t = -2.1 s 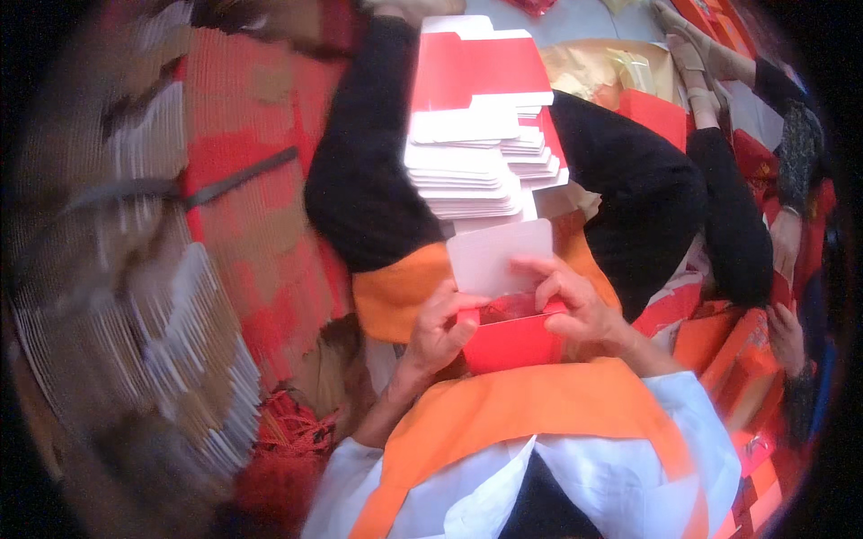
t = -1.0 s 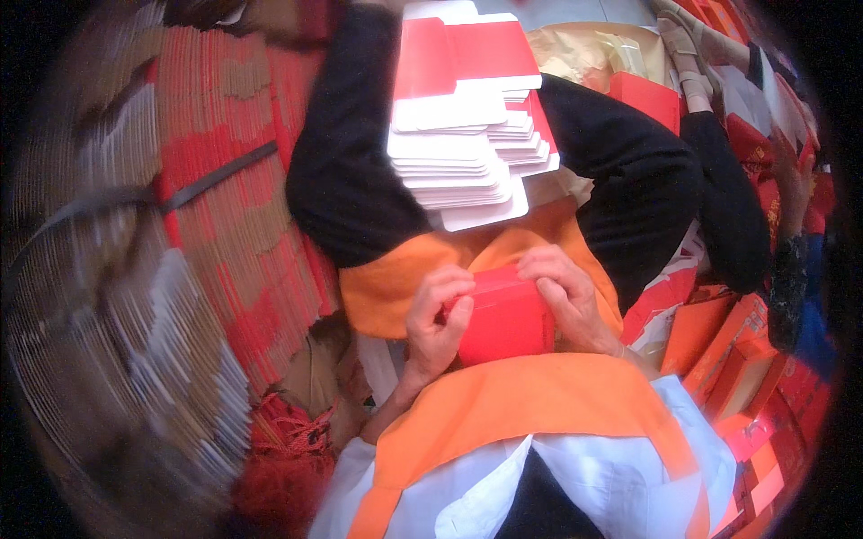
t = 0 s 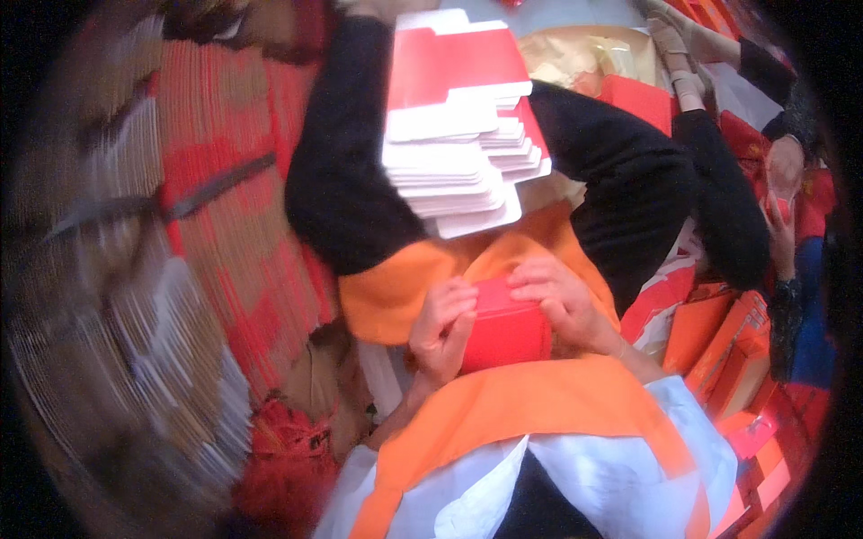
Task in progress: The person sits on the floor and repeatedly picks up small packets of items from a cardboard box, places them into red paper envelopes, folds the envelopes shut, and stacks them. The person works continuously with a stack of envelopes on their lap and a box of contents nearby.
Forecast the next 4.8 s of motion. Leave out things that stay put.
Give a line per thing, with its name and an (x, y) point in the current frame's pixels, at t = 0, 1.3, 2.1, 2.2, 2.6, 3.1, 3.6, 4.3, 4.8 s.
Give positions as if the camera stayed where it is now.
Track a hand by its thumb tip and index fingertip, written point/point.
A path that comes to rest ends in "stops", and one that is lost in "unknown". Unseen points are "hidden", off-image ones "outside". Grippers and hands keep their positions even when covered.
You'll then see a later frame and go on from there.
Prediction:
red paper box: (504, 325) (700, 132) (674, 113) stops
red paper box: (456, 65) (456, 65) (464, 61) (461, 63) (472, 63) (479, 100) (504, 192) (509, 284) (521, 330)
stack of flat red and white box blanks: (458, 135) (458, 135) (467, 123) (462, 124) (466, 121) (499, 62) stops
left hand: (470, 310)/(470, 303) (442, 223)/(457, 216) (453, 103)/(414, 81) (446, 101)/(410, 77) (435, 62)/(418, 60) (462, 154)/(467, 153) (479, 211)/(464, 181) (469, 286)/(460, 252) (474, 286)/(465, 272)
right hand: (539, 304)/(516, 297) (704, 80)/(696, 83) (483, 143)/(483, 109) (471, 155)/(471, 114) (478, 161)/(473, 122) (555, 125)/(518, 121) (493, 254)/(490, 222) (533, 241)/(534, 194) (554, 284)/(550, 244)

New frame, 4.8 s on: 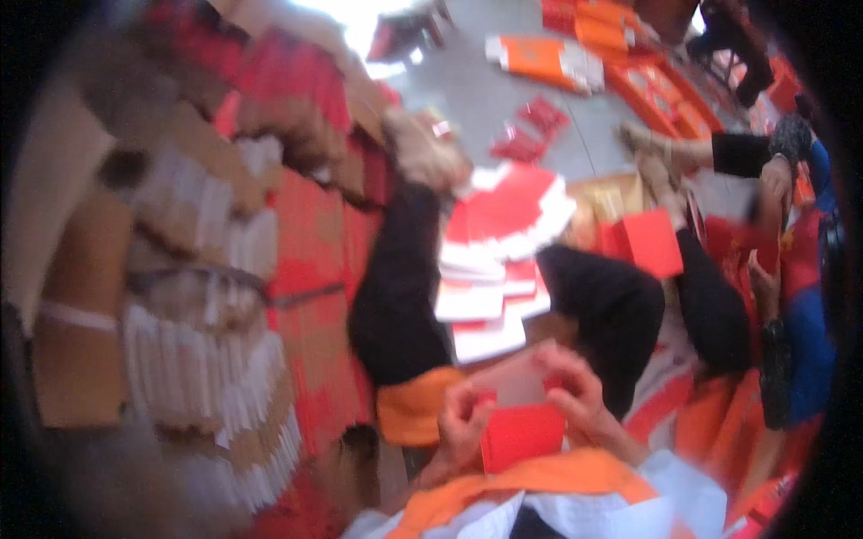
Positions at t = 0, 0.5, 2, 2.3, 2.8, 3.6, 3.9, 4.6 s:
red paper box: (522, 434) (521, 413) (458, 304) (440, 313) (448, 280) (453, 293) (485, 330) (510, 433)
yellow snack packet: (605, 203) (605, 203) hidden hidden (584, 159) hidden hidden hidden
left hand: (487, 403)/(480, 392) (505, 401)/(497, 386) (399, 308)/(385, 290) (385, 332)/(379, 316) (401, 305)/(390, 294) (407, 326)/(391, 312) (448, 361)/(448, 337) (481, 411)/(486, 394)
right hand: (548, 396)/(545, 366) (543, 387)/(541, 378) (569, 165)/(567, 155) (599, 203)/(600, 189) (589, 146)/(585, 136) (523, 257)/(513, 229) (513, 338)/(509, 299) (531, 414)/(535, 408)

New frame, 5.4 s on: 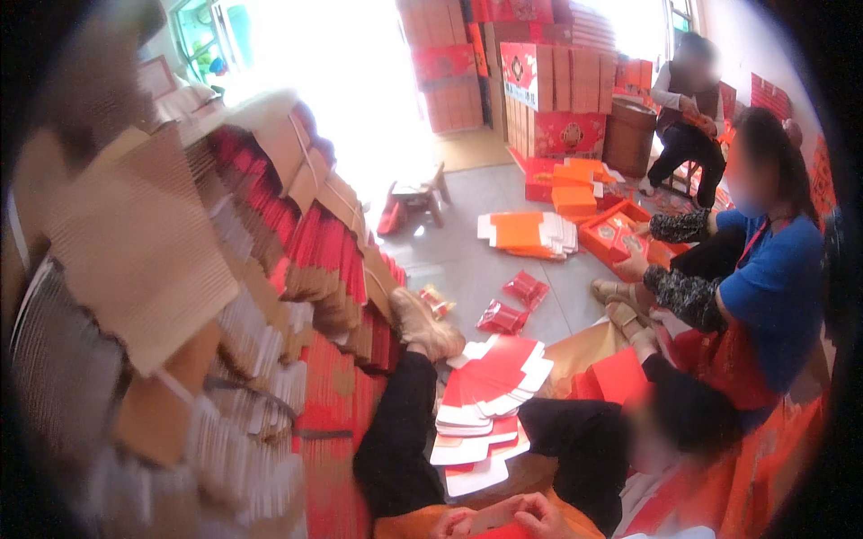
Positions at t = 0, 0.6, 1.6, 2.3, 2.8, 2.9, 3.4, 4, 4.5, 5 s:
red paper box: (500, 527) (494, 520) outside outside outside outside outside (523, 463) (590, 342) (581, 343)
left hand: (467, 516)/(466, 513) (476, 521)/(479, 514) (482, 537)/(481, 525) (484, 533)/(484, 525) (487, 537)/(487, 534) (489, 538)/(489, 536) (481, 536)/(476, 529) (475, 452)/(474, 436) (456, 430)/(456, 423) (468, 412)/(456, 396)
right hand: (515, 513)/(513, 509) (515, 518)/(518, 497) (509, 523)/(505, 519) (525, 517)/(510, 519) (525, 519)/(514, 524) (525, 522)/(515, 526) (523, 528)/(509, 520) (547, 436)/(530, 413) (608, 329)/(607, 331) (513, 372)/(520, 361)

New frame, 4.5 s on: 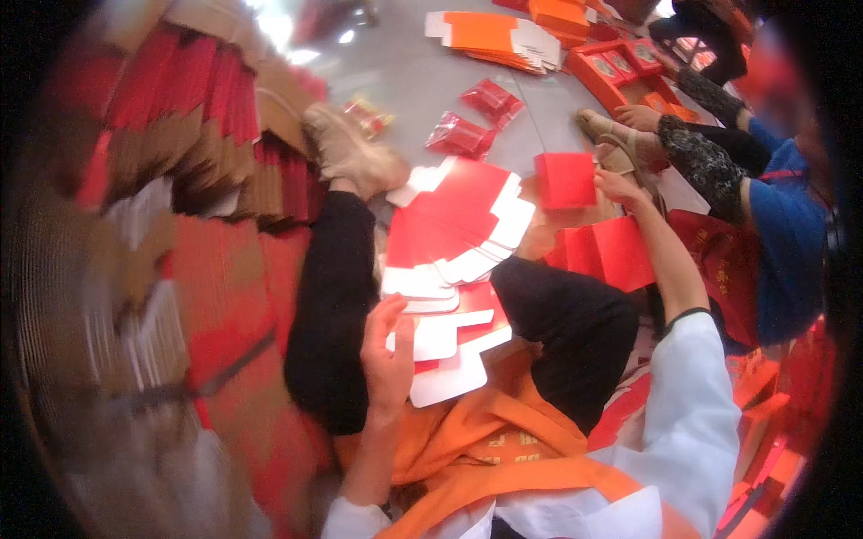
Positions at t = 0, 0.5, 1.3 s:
stack of flat red and white box blanks: (448, 269) (439, 262) (434, 308)
left hand: (405, 320)/(403, 305) (416, 278)/(397, 254) (424, 340)/(382, 319)
right hand: (588, 170)/(584, 171) (465, 206)/(472, 190) (470, 277)/(477, 230)

